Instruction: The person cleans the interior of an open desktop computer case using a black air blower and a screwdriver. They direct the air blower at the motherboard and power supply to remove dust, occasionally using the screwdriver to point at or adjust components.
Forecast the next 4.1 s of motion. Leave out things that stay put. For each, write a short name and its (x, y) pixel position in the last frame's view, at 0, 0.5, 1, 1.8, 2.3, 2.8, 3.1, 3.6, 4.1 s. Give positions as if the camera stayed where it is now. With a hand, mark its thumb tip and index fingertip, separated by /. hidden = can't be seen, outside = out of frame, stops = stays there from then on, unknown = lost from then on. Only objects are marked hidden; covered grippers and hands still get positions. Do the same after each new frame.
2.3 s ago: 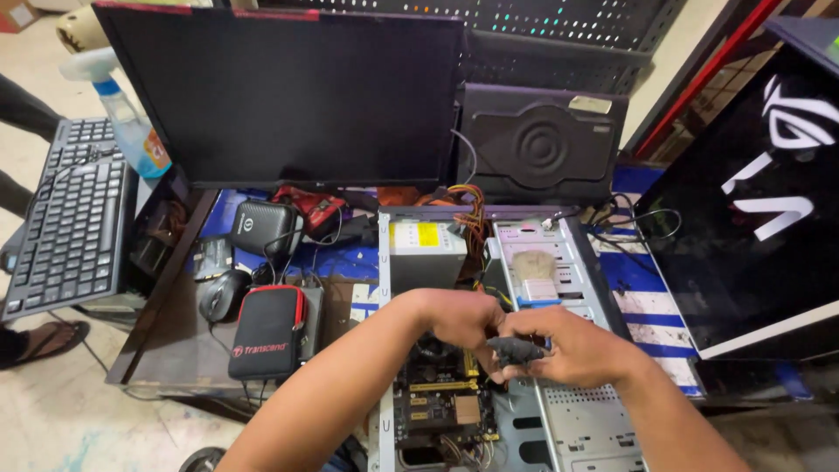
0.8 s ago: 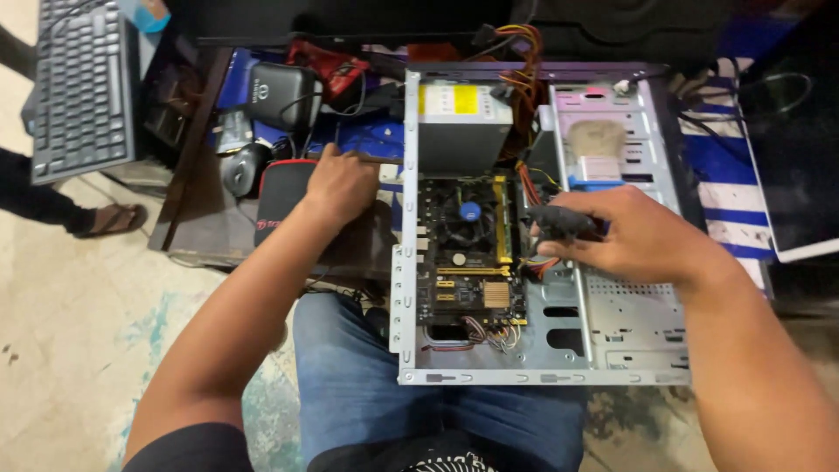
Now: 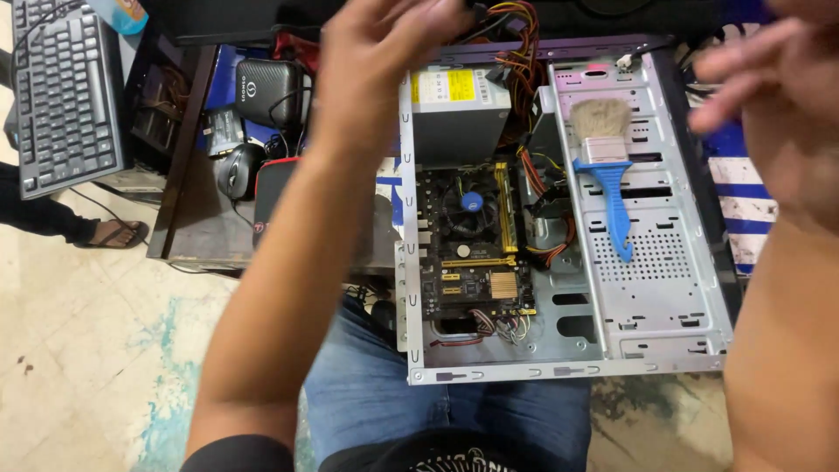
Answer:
long screwdriver with black taped handle: (618, 131) (664, 66) (625, 51) (657, 50) (682, 34) (647, 54) (651, 50) (658, 49) (649, 36)
left hand: (456, 14)/outside (594, 54)/(598, 58) (594, 72)/(588, 85) (599, 78)/(593, 91) (566, 84)/(567, 90) (552, 95)/(555, 87) (556, 102)/(568, 97) (588, 75)/(616, 81) (606, 67)/(605, 82)
right hand: (814, 59)/(758, 6) (653, 67)/(652, 53) (622, 77)/(610, 69) (605, 86)/(606, 68) (620, 81)/(631, 66) (596, 88)/(602, 80) (598, 83)/(606, 78) (602, 84)/(609, 72) (629, 78)/(649, 11)

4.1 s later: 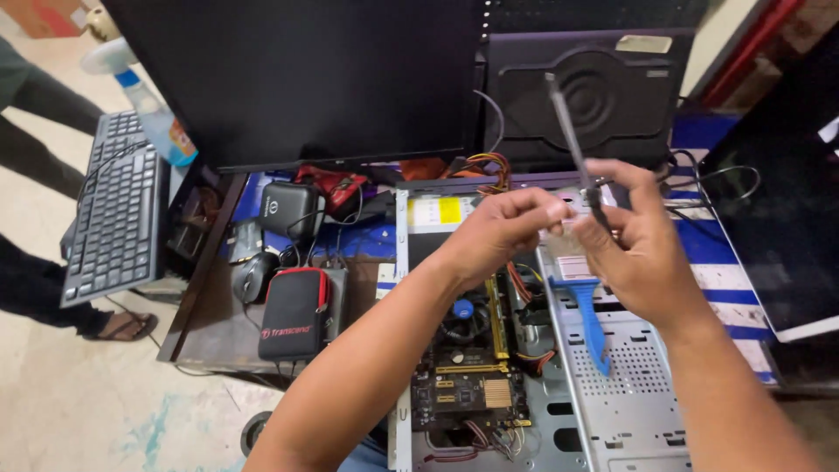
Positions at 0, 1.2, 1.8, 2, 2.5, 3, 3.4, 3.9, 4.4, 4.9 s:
long screwdriver with black taped handle: (590, 190) (588, 205) (632, 217) (625, 217) (606, 215) (590, 219) (598, 226) (605, 215) (611, 187) (670, 166)
left hand: (561, 210)/(563, 220) (521, 167)/(533, 164) (536, 190)/(544, 185) (546, 205)/(550, 205) (525, 175)/(531, 175) (523, 176)/(535, 171) (525, 177)/(536, 171) (509, 169)/(517, 164) (483, 159)/(490, 151) (514, 177)/(525, 168)
right hand: (578, 221)/(589, 171) (610, 229)/(578, 189) (618, 218)/(610, 203) (619, 223)/(603, 206) (608, 225)/(584, 193) (587, 230)/(569, 195) (579, 237)/(578, 208) (619, 235)/(611, 212) (660, 203)/(677, 176) (742, 162)/(742, 147)

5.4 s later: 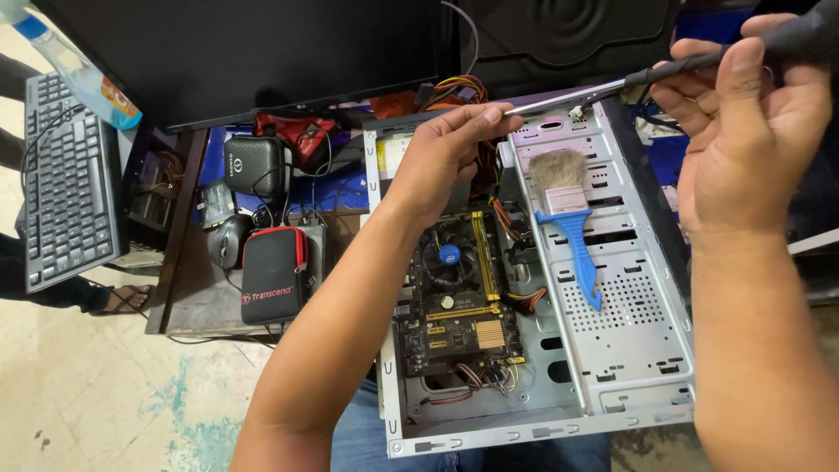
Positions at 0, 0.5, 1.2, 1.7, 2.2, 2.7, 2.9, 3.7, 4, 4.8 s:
long screwdriver with black taped handle: (662, 71) (653, 75) (588, 121) (548, 136) (513, 147) (494, 153) (493, 152) (484, 158) stops
left hand: (496, 112)/(514, 109) (480, 100)/(497, 104) (448, 86)/(472, 89) (453, 89)/(475, 91) stops
right hand: (748, 41)/(747, 34) (743, 43)/(744, 37) (610, 93)/(625, 83) (522, 149)/(538, 129) (493, 169)/(511, 152) (480, 176)/(495, 154) (480, 176)/(497, 155) (478, 184)/(489, 157) stops

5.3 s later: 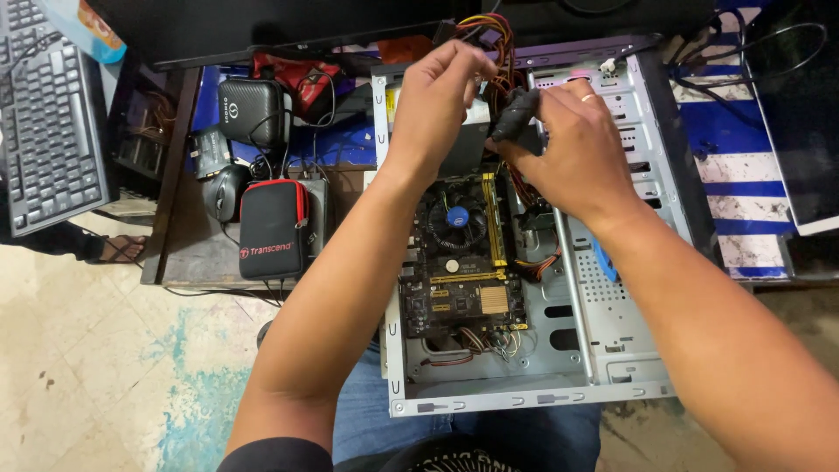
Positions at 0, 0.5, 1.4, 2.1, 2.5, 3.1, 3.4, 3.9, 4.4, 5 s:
long screwdriver with black taped handle: (511, 119) (523, 107) (523, 110) (532, 108) (522, 121) (533, 117) (534, 123) (545, 117) (537, 118) (524, 110)
left hand: (479, 57)/(491, 79) (511, 160)/(505, 145) (522, 147)/(516, 158) (520, 146)/(526, 136) (508, 154)/(515, 149) (514, 151)/(521, 153) (510, 156)/(514, 155) (524, 146)/(528, 132) (521, 152)/(507, 155) (512, 148)/(498, 145)
right hand: (495, 144)/(519, 125) (498, 129)/(530, 115) (521, 144)/(529, 52) (521, 144)/(525, 113) (502, 150)/(529, 111) (510, 143)/(540, 108) (502, 145)/(544, 123) (522, 144)/(527, 111) (524, 144)/(528, 123) (505, 143)/(513, 111)

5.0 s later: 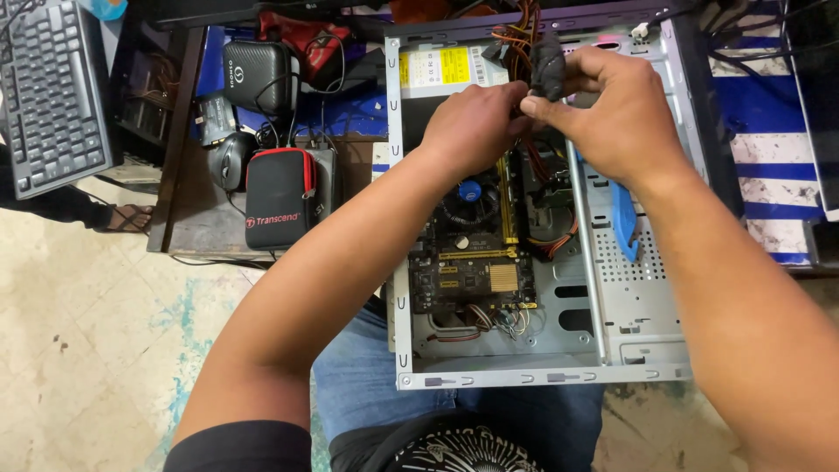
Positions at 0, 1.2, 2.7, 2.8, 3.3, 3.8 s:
long screwdriver with black taped handle: (545, 76) (558, 79) (550, 85) (556, 86) (565, 82) (558, 73)
left hand: (530, 118)/(515, 115) (532, 117)/(528, 121) (520, 131)/(536, 112) (525, 124)/(533, 131) (549, 122)/(542, 112) (534, 116)/(535, 111)
right hand: (524, 111)/(535, 76) (522, 104)/(543, 79) (526, 113)/(557, 84) (527, 122)/(556, 80) (538, 109)/(552, 74) (530, 99)/(565, 69)

